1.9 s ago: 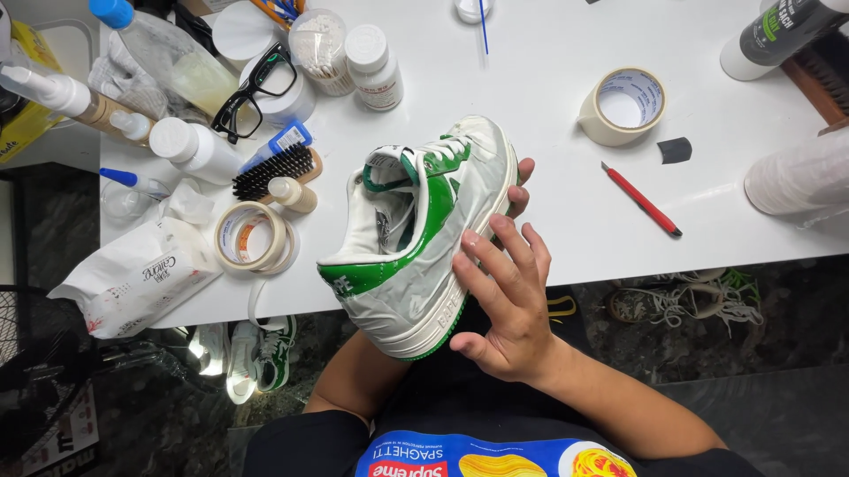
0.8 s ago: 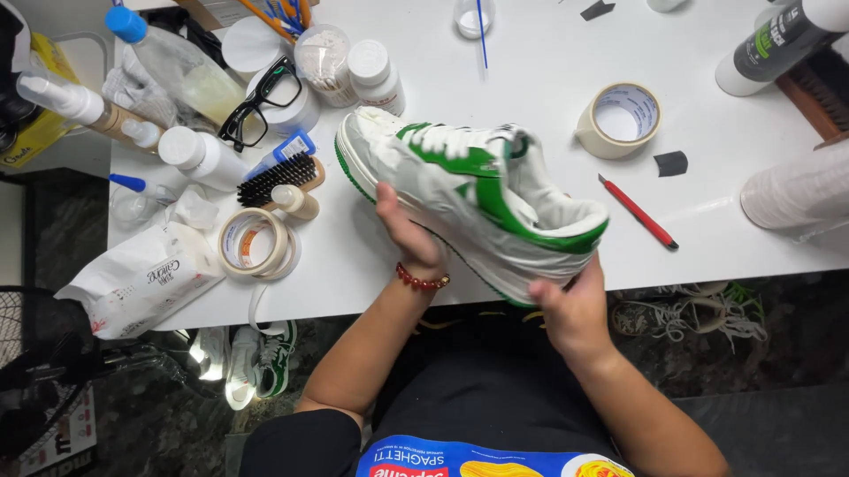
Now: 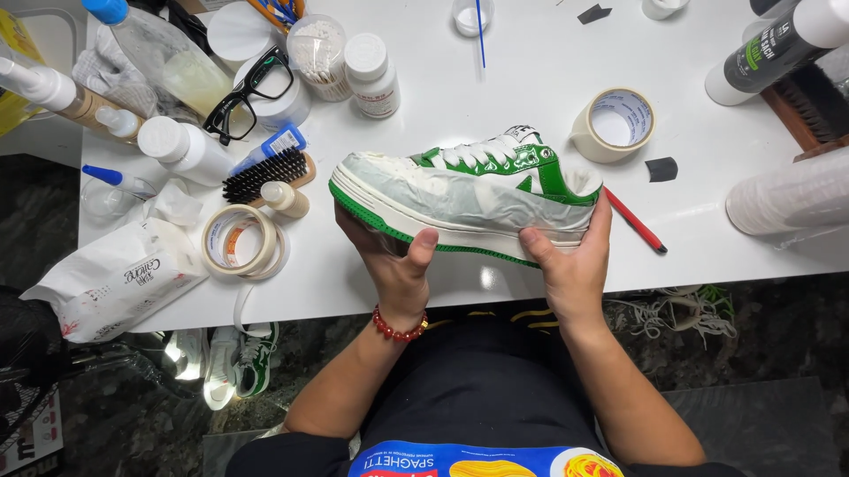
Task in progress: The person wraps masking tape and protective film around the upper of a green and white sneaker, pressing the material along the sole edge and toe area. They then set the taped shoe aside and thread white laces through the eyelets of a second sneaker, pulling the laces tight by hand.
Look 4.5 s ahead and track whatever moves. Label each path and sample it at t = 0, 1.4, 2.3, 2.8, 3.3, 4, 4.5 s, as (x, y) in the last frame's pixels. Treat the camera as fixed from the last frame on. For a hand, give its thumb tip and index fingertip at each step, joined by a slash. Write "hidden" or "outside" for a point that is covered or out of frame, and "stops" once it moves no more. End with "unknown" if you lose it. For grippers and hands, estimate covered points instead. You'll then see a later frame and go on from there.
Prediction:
green and white sneaker wrapped in masking tape: (467, 199) (473, 244) (474, 284) (470, 288) (480, 287) (502, 297) (512, 291)
left hand: (433, 233)/(350, 179) (444, 259)/(360, 168) (488, 280)/(430, 197) (475, 282)/(425, 202) (486, 292)/(434, 201) (495, 301)/(452, 200) (486, 263)/(471, 187)
right hand: (524, 228)/(577, 177) (513, 283)/(560, 243) (494, 333)/(508, 250) (499, 328)/(508, 261) (494, 327)/(516, 261) (504, 323)/(535, 273) (512, 296)/(552, 228)

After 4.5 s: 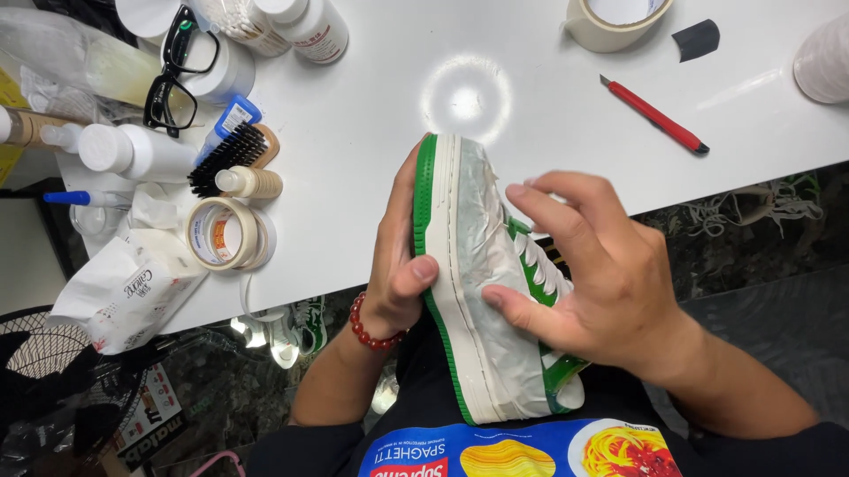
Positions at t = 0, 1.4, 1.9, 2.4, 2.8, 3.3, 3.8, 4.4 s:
green and white sneaker wrapped in masking tape: (484, 281) (471, 285) (450, 264) (431, 231) (414, 206) (398, 181) (398, 184) (402, 190)
left hand: (433, 264)/(428, 149) (453, 205)/(448, 140) (459, 193)/(419, 125) (406, 157)/(387, 100) (319, 125)/(350, 110) (255, 124)/(319, 80) (277, 141)/(333, 97) (287, 150)/(342, 104)
right hand: (487, 286)/(522, 193) (498, 289)/(478, 258) (497, 335)/(483, 315) (486, 368)/(467, 338) (473, 357)/(462, 334) (482, 328)/(484, 292) (465, 263)/(484, 210) (461, 265)/(481, 234)

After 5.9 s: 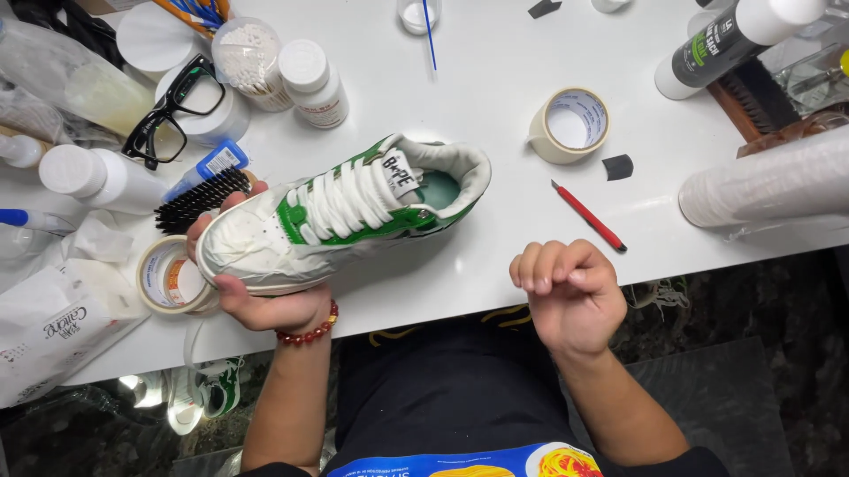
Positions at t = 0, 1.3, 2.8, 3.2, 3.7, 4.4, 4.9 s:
green and white sneaker wrapped in masking tape: (342, 212) (390, 227) hidden (494, 285) (494, 285) (376, 245) (385, 240)
green and white sneaker with star logo and white laces: (220, 387) (220, 387) (185, 410) outside outside outside (147, 405)
left hand: (212, 275)/(211, 213) (399, 315)/(331, 305) (232, 414)/(210, 420) outside outside outside outside

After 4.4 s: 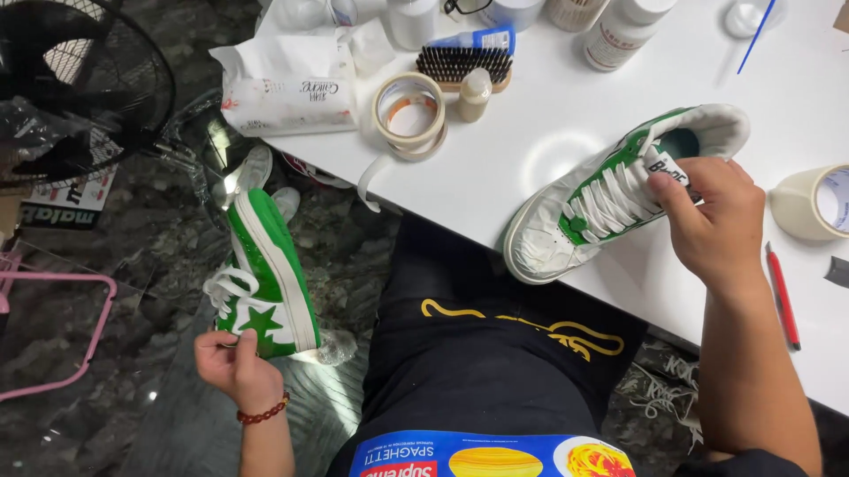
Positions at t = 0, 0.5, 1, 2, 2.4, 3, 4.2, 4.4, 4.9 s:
green and white sneaker wrapped in masking tape: (617, 192) (643, 188) outside outside outside outside outside outside outside
green and white sneaker with star logo and white laces: (265, 278) (327, 196) (507, 166) (595, 159) (607, 176) (596, 201) stops
small black sandpaper piece: (837, 272) (837, 272) (837, 272) (837, 272) (837, 272) (837, 272) (837, 272) (837, 272) (746, 226)
left hand: (250, 331)/(236, 342) (305, 276)/(276, 278) (479, 227)/(455, 226) (604, 218)/(613, 176) (644, 256)/(649, 202) (673, 295)/(673, 232) (833, 325)/outside (831, 319)/(848, 253) (742, 353)/(775, 306)
right hand: (652, 175)/(661, 179) (754, 135)/(726, 159) outside outside outside outside outside outside (771, 219)/(787, 211)

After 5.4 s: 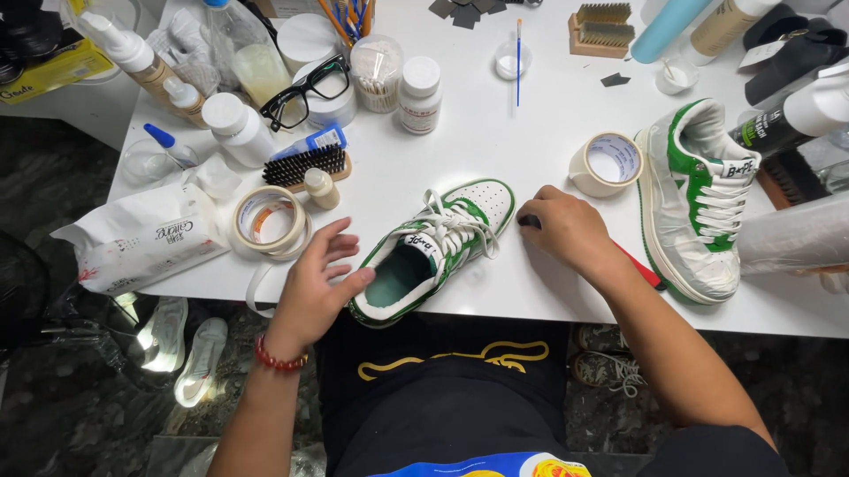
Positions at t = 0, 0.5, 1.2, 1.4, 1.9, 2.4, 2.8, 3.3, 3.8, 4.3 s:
small black sandpaper piece: (529, 221) (513, 104) stops
left hand: (364, 266)/(343, 224) (397, 274)/(401, 237) (427, 278)/(432, 247) (429, 256)/(424, 244) (432, 250)/(433, 225) (422, 230)/(417, 224) (422, 248)/(419, 234) (412, 249)/(420, 222) (433, 264)/(442, 240) (443, 253)/(437, 243)
right hand: (525, 232)/(526, 218) (473, 211)/(469, 186) (472, 264)/(453, 254) (453, 266)/(437, 215) (445, 249)/(436, 213) (441, 245)/(447, 196) (466, 238)/(459, 227) (442, 250)/(447, 232) (452, 258)/(456, 242) (456, 243)/(461, 229)

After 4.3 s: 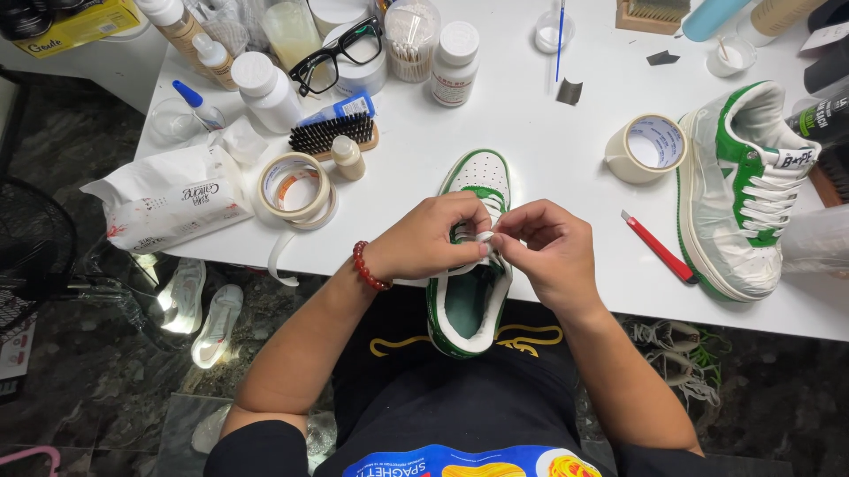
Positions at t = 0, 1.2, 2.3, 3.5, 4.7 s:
left hand: (485, 248)/(479, 236) (479, 224)/(474, 222) (453, 239)/(464, 216) (471, 236)/(469, 226) (473, 232)/(464, 208)
right hand: (499, 238)/(506, 223) (479, 242)/(493, 240) (551, 332)/(550, 303) (499, 233)/(507, 216) (533, 259)/(530, 209)

